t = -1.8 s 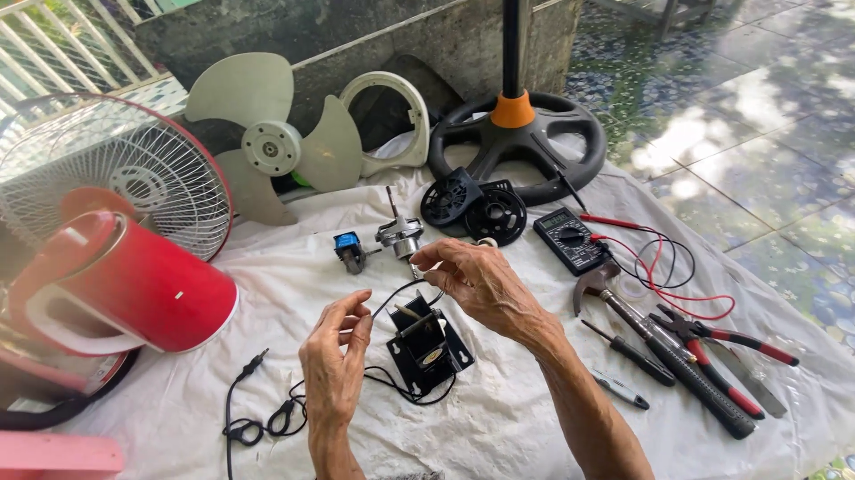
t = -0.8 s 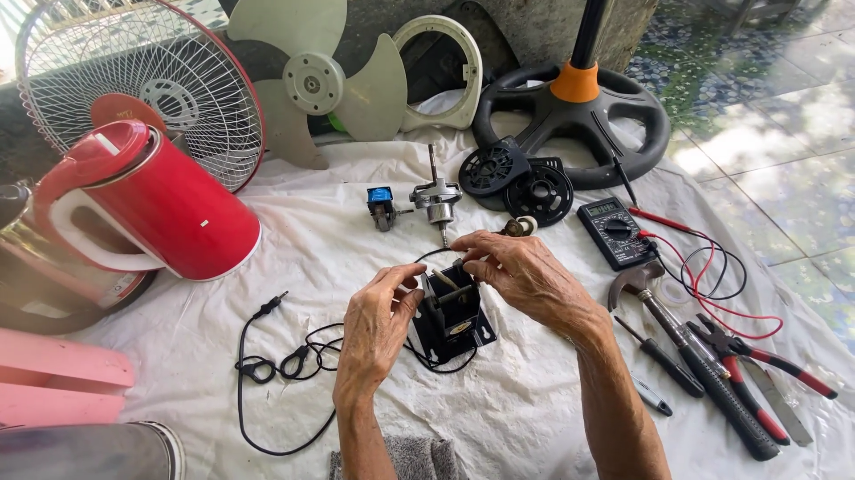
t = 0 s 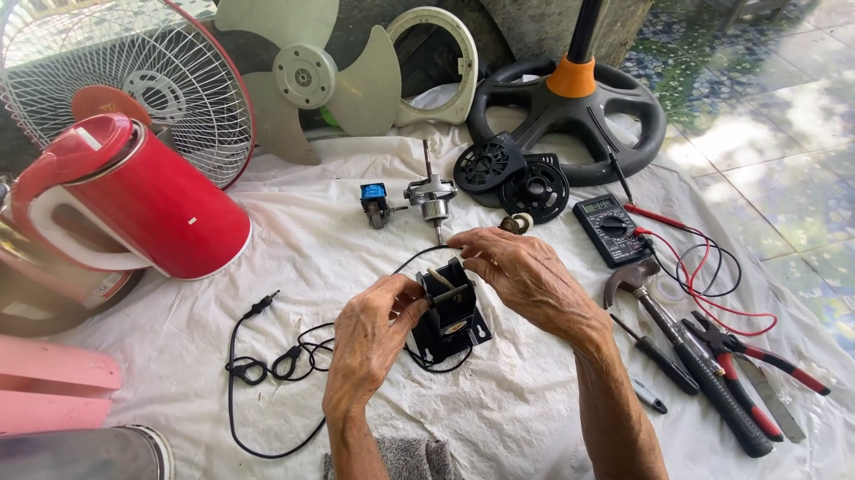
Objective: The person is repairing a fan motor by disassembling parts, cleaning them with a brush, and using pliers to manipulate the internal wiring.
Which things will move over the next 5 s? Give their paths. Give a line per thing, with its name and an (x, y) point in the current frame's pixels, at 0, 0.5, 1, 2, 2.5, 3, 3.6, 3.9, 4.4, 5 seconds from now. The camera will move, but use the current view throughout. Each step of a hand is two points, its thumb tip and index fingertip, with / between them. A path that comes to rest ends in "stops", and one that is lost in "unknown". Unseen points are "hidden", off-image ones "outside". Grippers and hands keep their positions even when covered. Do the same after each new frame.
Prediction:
black metal fan mounting bracket with cord: (450, 316) (444, 312) (444, 312) (423, 306) (422, 313) (456, 312) stops
small round black knob: hidden (529, 292) (501, 251) (311, 289) (409, 281) (473, 267) (495, 299) stops
left hand: (426, 304)/(422, 299) (333, 278)/(326, 259) (389, 286)/(388, 270) (327, 290)/(308, 278) (416, 302)/(400, 266) (464, 302)/(454, 260) (434, 308)/(427, 293) (435, 303)/(429, 296) (434, 308)/(427, 303) (428, 309)/(422, 312)
right hand: (465, 259)/(450, 244) (524, 281)/(525, 270) (493, 270)/(500, 245) (409, 267)/(401, 251) (451, 282)/(437, 261) (479, 281)/(470, 248) (501, 309)/(495, 297) (500, 312)/(494, 296) (475, 280)/(468, 275) (476, 287)/(472, 283)

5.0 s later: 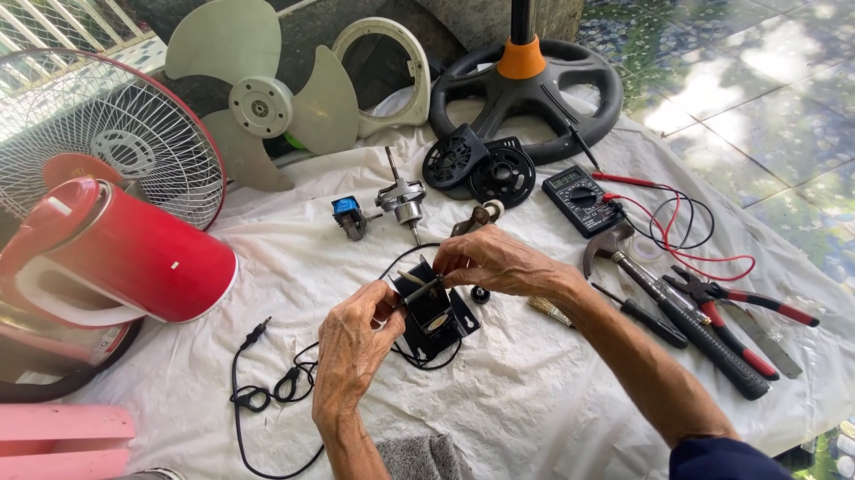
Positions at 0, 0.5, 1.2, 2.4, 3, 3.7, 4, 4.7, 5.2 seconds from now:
red and black pliers: (719, 301) (719, 301) (719, 301) (719, 301) (719, 301) (719, 302) (731, 292) (840, 261) outside
right hand: (442, 283)/(439, 280) (445, 287)/(447, 282) (446, 285)/(442, 275) (726, 296)/(728, 294) (719, 345)/(740, 295) (718, 326)/(731, 292) (751, 311)/(731, 284) (817, 272)/(805, 256) outside

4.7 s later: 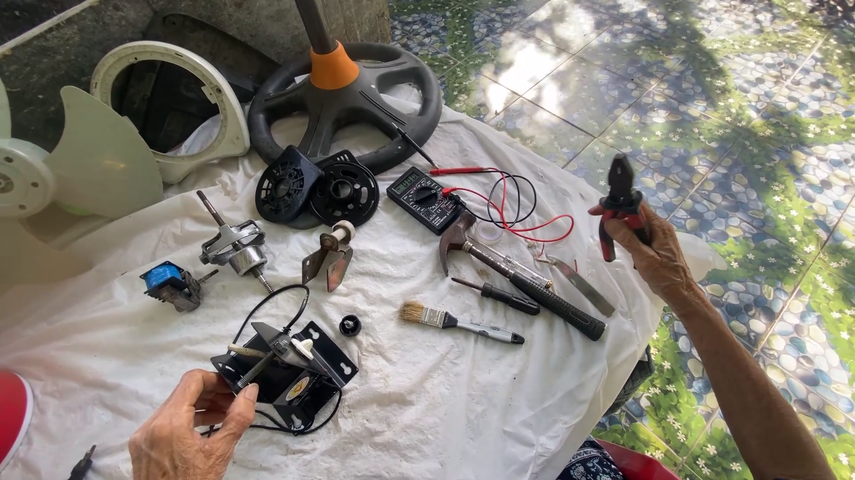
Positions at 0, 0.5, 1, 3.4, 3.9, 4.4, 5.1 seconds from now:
red and black pliers: (621, 209) (699, 212) (748, 221) (693, 179) (539, 327) (512, 359) (517, 326)
right hand: (609, 223)/(600, 210) (679, 214)/(664, 202) (712, 231)/(716, 198) (674, 192)/(677, 178) (553, 320)/(521, 318) (518, 337)/(512, 347) (550, 311)/(550, 296)

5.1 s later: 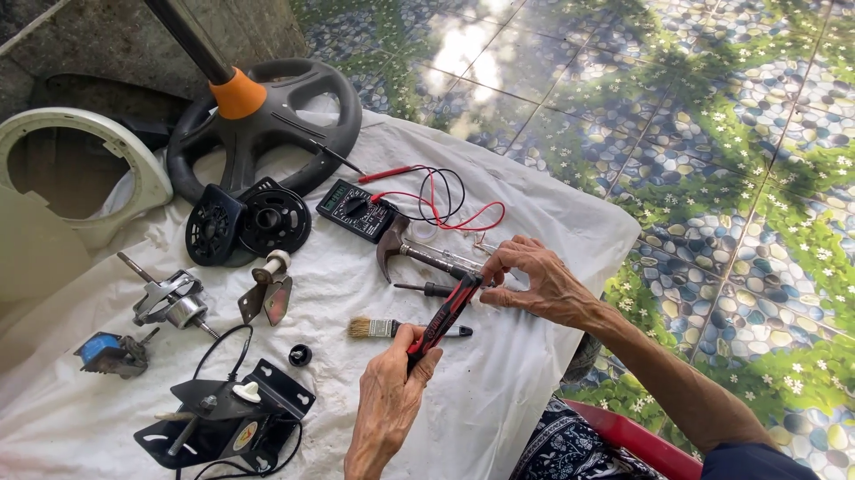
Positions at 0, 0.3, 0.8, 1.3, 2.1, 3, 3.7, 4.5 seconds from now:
red and black pliers: (436, 328) (442, 327) (349, 352) (345, 352) (434, 379) (285, 396) (268, 391) (263, 381)
left hand: (440, 349)/(430, 347) (444, 352)/(431, 363) (362, 351)/(375, 353) (357, 348)/(371, 347) (417, 371)/(418, 360) (150, 469)/(111, 446) (196, 449)/(178, 473) (191, 453)/(179, 475)
right hand: (482, 300)/(483, 284) (492, 291)/(494, 285) (556, 228)/(559, 226) (564, 217)/(555, 217) (482, 415)/(423, 348) (323, 389)/(331, 393) (321, 386)/(319, 386) (308, 375)/(312, 379)

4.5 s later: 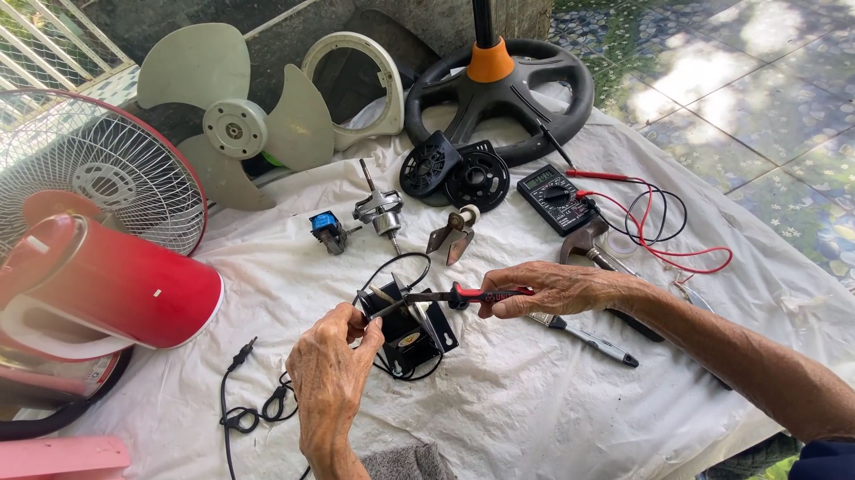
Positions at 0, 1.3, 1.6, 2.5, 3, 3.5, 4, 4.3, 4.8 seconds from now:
red and black pliers: (468, 296) (459, 289) (460, 290) (458, 290) (523, 280) (520, 288) stops
left hand: (377, 324)/(363, 335) (368, 318)/(362, 328) (369, 313)/(359, 319) (362, 305)/(358, 317) (363, 305)/(357, 321) stops
right hand: (492, 312)/(483, 319) (486, 312)/(473, 298) (483, 314)/(472, 299) (486, 305)/(486, 295) (532, 305)/(533, 288) (418, 302)/(414, 291) (401, 301)/(406, 304) (399, 301)/(408, 306) (405, 305)/(407, 297)

